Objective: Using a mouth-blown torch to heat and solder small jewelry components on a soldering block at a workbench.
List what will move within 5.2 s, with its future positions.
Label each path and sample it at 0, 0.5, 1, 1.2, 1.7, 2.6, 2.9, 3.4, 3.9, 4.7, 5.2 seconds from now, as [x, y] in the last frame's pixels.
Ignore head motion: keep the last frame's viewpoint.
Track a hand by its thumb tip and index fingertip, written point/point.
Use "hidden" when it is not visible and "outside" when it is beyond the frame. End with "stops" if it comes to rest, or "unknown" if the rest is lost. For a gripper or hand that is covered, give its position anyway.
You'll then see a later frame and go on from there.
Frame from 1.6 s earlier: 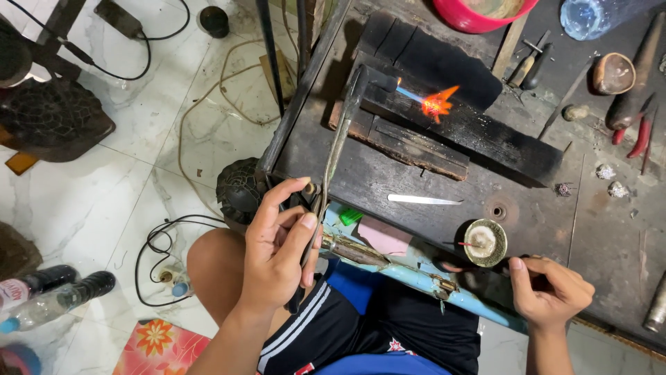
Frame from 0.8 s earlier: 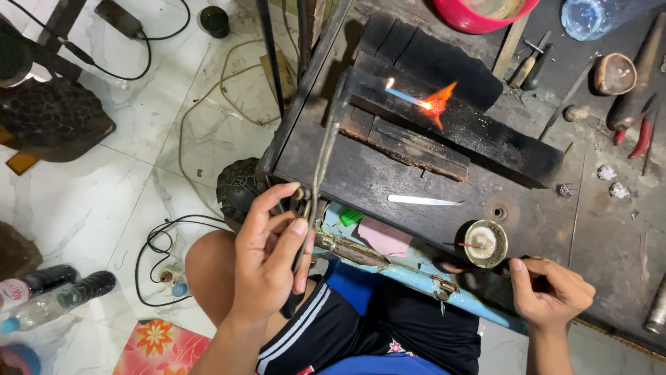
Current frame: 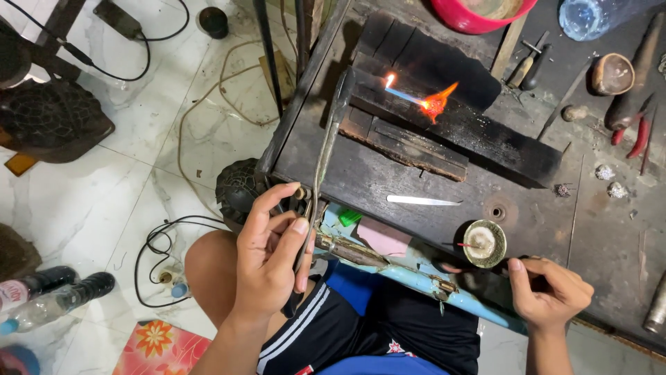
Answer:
metal soldering torch: [321, 172] [325, 169] [331, 171] [334, 171] [325, 173] [361, 180] [368, 182] [369, 184] [371, 186] [368, 180] [346, 171]
left hand: [301, 222]/[300, 189] [305, 221]/[305, 187] [309, 222]/[310, 189] [312, 222]/[313, 190] [306, 229]/[303, 197] [332, 241]/[337, 210] [338, 243]/[342, 213] [339, 246]/[343, 218] [342, 248]/[344, 218] [341, 241]/[346, 210] [327, 228]/[323, 195]

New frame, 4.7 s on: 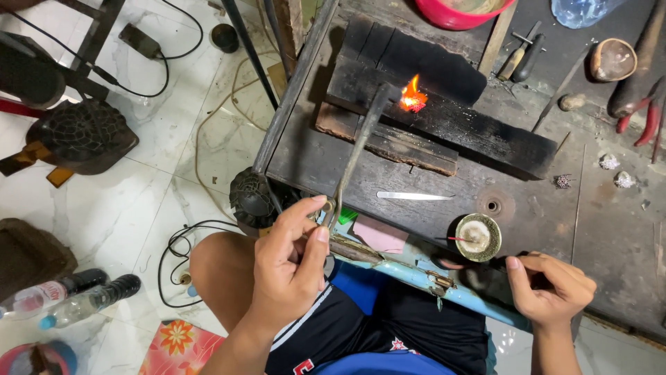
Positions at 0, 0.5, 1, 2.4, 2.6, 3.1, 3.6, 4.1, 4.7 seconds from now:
metal soldering torch: [346, 175] [328, 168] [312, 164] [322, 168] [350, 184] [470, 251] [450, 228] [458, 231] [465, 230]
left hand: [322, 233]/[325, 203] [310, 222]/[307, 191] [295, 212]/[295, 184] [305, 219]/[303, 189] [326, 244]/[324, 214] [435, 296]/[465, 278] [411, 281]/[449, 257] [423, 281]/[452, 269] [434, 280]/[461, 262]
right hand: [515, 252]/[517, 267] [514, 251]/[517, 267] [511, 248]/[513, 263] [509, 247]/[513, 262] [512, 250]/[513, 265] [525, 262]/[526, 276] stops

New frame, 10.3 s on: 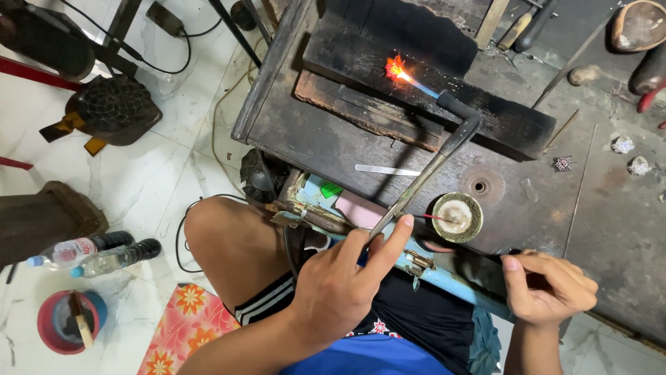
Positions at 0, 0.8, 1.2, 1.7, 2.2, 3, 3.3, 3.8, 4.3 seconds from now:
left hand: [382, 235]/[406, 221] [375, 234]/[406, 220] [369, 239]/[408, 223] [377, 236]/[407, 221] [377, 235]/[407, 220] [376, 232]/[406, 217] [377, 232]/[404, 216] [377, 232]/[405, 216] [375, 243]/[408, 227]

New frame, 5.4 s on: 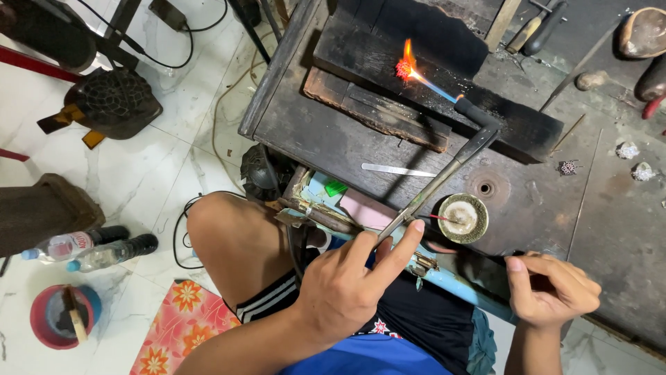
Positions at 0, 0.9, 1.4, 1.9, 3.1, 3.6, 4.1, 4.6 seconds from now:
metal soldering torch: [423, 196] [419, 191] [414, 189] [280, 164] [261, 63] hidden hidden hidden
silver tweezers: [398, 170] [398, 170] [398, 170] [398, 170] [398, 170] [409, 172] [365, 112] [386, 48]
light blue workbench drawer: [416, 252] [416, 252] [416, 252] [416, 252] [422, 247] [410, 276] [414, 282] [415, 281]
left hand: [373, 240]/[417, 224] [384, 235]/[414, 220] [362, 243]/[411, 217] [274, 204]/[261, 179] [256, 53]/[261, 55] [408, 189]/[413, 165] [366, 121]/[376, 111] [359, 36]/[383, 41]
right hand: [512, 252]/[518, 265] [514, 252]/[518, 266] [513, 250]/[517, 262] [513, 251]/[511, 268] [451, 293]/[458, 279] [420, 350]/[424, 337] outside/[433, 330] [516, 312]/[519, 311]

